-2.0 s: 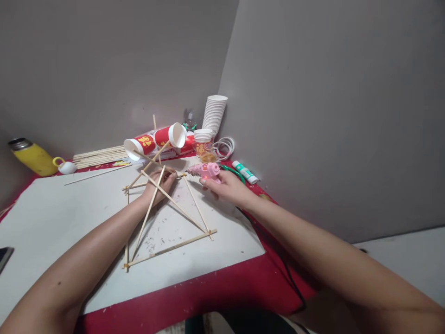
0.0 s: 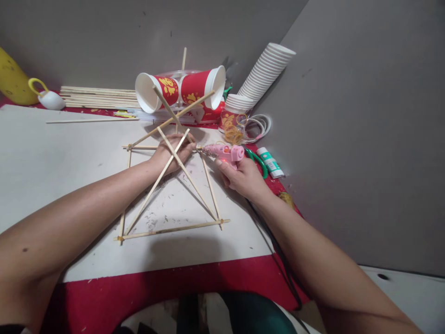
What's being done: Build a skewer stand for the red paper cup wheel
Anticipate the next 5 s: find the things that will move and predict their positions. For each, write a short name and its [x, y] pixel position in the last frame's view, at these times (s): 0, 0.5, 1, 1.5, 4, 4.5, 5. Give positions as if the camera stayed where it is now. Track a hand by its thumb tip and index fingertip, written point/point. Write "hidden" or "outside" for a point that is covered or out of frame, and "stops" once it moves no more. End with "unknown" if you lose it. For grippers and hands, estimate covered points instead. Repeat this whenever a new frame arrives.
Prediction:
pink hot glue gun: [227, 154] [228, 154] [249, 165] [243, 183] stops
wooden skewer stand: [171, 176] [171, 176] [171, 176] [171, 176] [175, 173] [177, 177] [178, 186]
right hand: [214, 161]/[225, 177] [217, 162]/[220, 178] [233, 173]/[244, 173] [226, 148]/[220, 153] [186, 138]/[180, 140] [186, 140]/[178, 140] [174, 150]/[165, 140]

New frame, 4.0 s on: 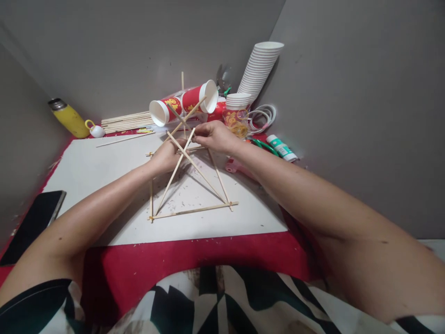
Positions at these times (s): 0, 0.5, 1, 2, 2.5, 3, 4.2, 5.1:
pink hot glue gun: [235, 166] [235, 166] [235, 166] [235, 166] [235, 166] [235, 163] [166, 137] [155, 144]
wooden skewer stand: [188, 169] [188, 171] [188, 176] [189, 178] [189, 179] [189, 184] [193, 187] [193, 188]
right hand: [192, 140]/[188, 143] [193, 142]/[187, 143] [182, 150]/[176, 144] [180, 144]/[178, 149] [211, 155]/[205, 147] [241, 172]/[242, 166] [175, 149]/[183, 155] [165, 153]/[175, 158]

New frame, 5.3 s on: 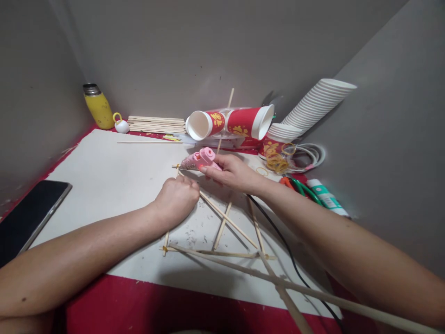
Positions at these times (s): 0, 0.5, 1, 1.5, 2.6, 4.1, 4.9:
pink hot glue gun: [201, 161] [201, 160] [201, 159] [201, 160] [312, 217] [292, 208] [292, 208]
wooden skewer stand: [218, 218] [218, 219] [218, 218] [218, 218] hidden [216, 210] [215, 204]
right hand: [200, 170]/[204, 177] [200, 170]/[198, 172] [201, 169]/[205, 174] [201, 169]/[200, 173] [304, 226]/[310, 217] [189, 159]/[192, 162] [189, 157]/[190, 160]

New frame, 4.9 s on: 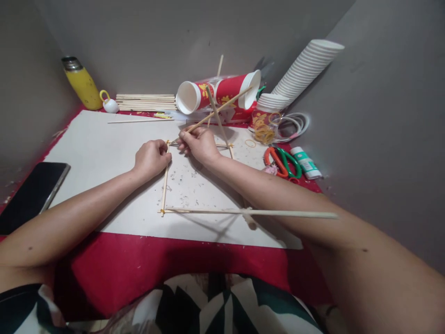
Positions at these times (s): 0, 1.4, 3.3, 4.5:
left hand: [168, 155]/[168, 154] [167, 140]/[168, 142] [219, 121]/[215, 120] [221, 118]/[220, 117]
right hand: [179, 132]/[181, 134] [176, 137]/[176, 138] [179, 144]/[179, 146] [200, 118]/[206, 118]

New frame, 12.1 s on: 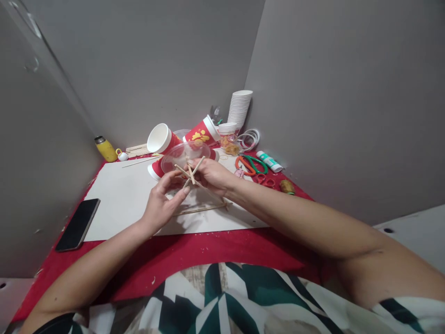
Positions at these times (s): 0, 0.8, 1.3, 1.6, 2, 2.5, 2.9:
wooden skewer stand: [193, 190] [196, 192] [203, 192] stops
red paper cup wheel: [183, 148] [184, 146] [188, 148] [183, 147] [186, 145] [192, 148] [191, 148]
left hand: [189, 189]/[185, 174] [194, 179]/[194, 165] [190, 172]/[192, 167] [188, 171]/[191, 166] [194, 171]/[194, 167] [192, 172]/[195, 165] [193, 173]/[197, 165]
right hand: [181, 163]/[187, 170] [181, 158]/[180, 168] [219, 156]/[217, 162] [226, 155]/[228, 156] [222, 148]/[224, 150] [222, 129]/[218, 129] [214, 121]/[206, 122]

